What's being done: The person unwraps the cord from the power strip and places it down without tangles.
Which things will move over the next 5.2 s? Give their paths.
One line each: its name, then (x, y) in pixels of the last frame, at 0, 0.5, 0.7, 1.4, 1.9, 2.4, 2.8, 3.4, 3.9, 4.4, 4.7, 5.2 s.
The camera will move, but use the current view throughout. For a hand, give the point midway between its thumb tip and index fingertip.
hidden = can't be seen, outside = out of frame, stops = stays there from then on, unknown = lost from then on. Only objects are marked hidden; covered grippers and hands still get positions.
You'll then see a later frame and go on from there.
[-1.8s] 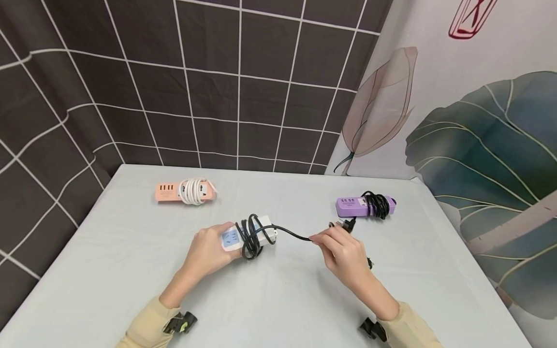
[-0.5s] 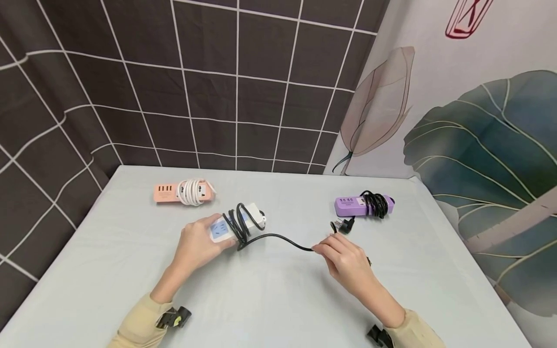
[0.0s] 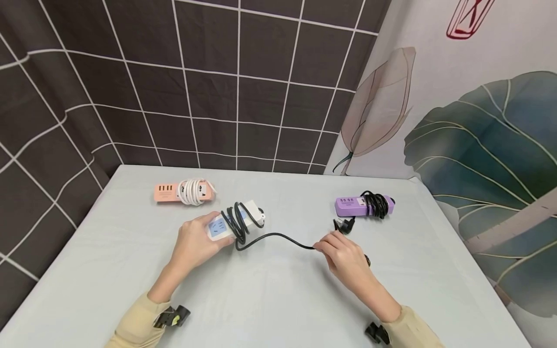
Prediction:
white and blue power strip with black cord: (235, 221) (236, 223) (237, 223) (241, 226) (241, 226) (243, 229) (246, 230) stops
left hand: (227, 226) (228, 228) (228, 229) (234, 231) (233, 231) (235, 233) (238, 236) stops
right hand: (325, 248) (321, 245) (319, 244) (311, 234) (308, 227) (309, 222) (309, 216) (305, 219) (302, 222) (295, 220) (291, 219) (287, 227)

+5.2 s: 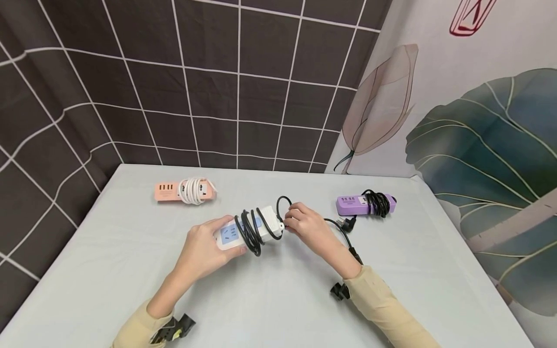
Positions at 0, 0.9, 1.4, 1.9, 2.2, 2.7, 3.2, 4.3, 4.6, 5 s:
white and blue power strip with black cord: (249, 228) (248, 230) (250, 233) (249, 235) (248, 235) (245, 234) (241, 232) (237, 226) (237, 225) (235, 221)
left hand: (242, 234) (241, 236) (243, 239) (244, 241) (243, 241) (239, 240) (235, 237) (231, 233) (230, 231) (229, 227)
right hand: (288, 226) (291, 224) (294, 217) (296, 212) (299, 210) (306, 210) (313, 214) (325, 228) (326, 232) (328, 233)

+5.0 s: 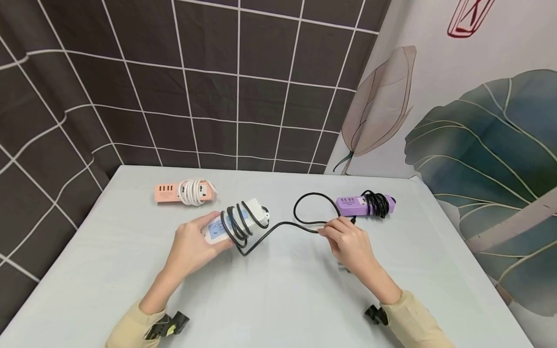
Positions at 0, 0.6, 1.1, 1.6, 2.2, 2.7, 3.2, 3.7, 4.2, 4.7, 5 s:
white and blue power strip with black cord: (235, 221) (242, 226) (247, 230) (251, 236) (254, 242) (254, 244) (255, 247) (251, 244) stops
left hand: (229, 228) (235, 232) (241, 236) (246, 242) (248, 247) (249, 250) (249, 252) (246, 249) stops
right hand: (328, 233) (328, 226) (324, 219) (321, 212) (316, 203) (316, 196) (316, 187) (312, 190) (314, 183) (315, 178) (318, 179)

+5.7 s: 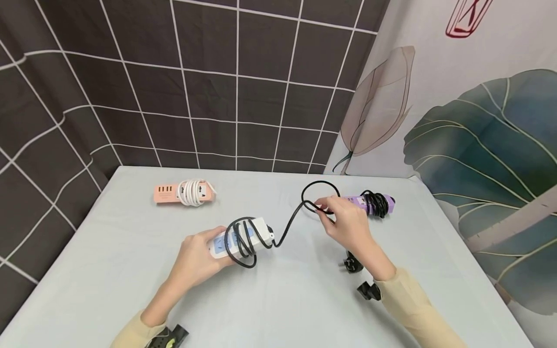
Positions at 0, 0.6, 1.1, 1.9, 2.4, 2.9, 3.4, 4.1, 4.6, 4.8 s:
right hand: (321, 208) (321, 225) (312, 230) (288, 254) (293, 239) (295, 232) (304, 226) (309, 226) (315, 235) (318, 239)

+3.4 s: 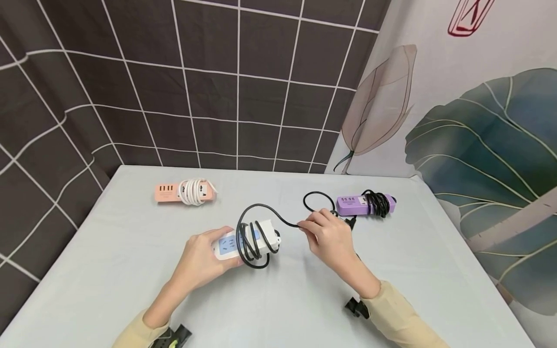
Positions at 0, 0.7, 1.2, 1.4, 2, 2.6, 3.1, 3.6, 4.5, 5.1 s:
white and blue power strip with black cord: (246, 240) (247, 240) (243, 239) (242, 237) (237, 232) (231, 225) (232, 222) (237, 216) (242, 215) (244, 219)
left hand: (241, 246) (242, 245) (236, 242) (234, 241) (230, 237) (223, 231) (224, 226) (228, 221) (234, 220) (236, 224)
right hand: (305, 225) (309, 225) (316, 234) (319, 239) (327, 248) (335, 244) (341, 235) (341, 218) (343, 197) (330, 185)

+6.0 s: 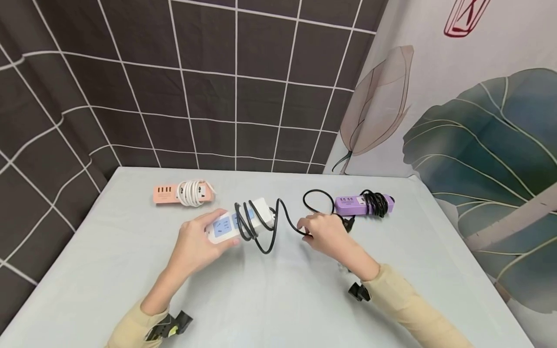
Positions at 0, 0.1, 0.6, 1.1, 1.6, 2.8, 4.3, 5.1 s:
white and blue power strip with black cord: (241, 221) (241, 221) (244, 224) (245, 223) (239, 222) (242, 230) (235, 228) (228, 225)
left hand: (233, 226) (234, 227) (236, 229) (236, 228) (232, 226) (235, 235) (227, 234) (219, 228)
right hand: (305, 234) (303, 237) (298, 240) (268, 269) (277, 251) (300, 221) (315, 233) (316, 250)

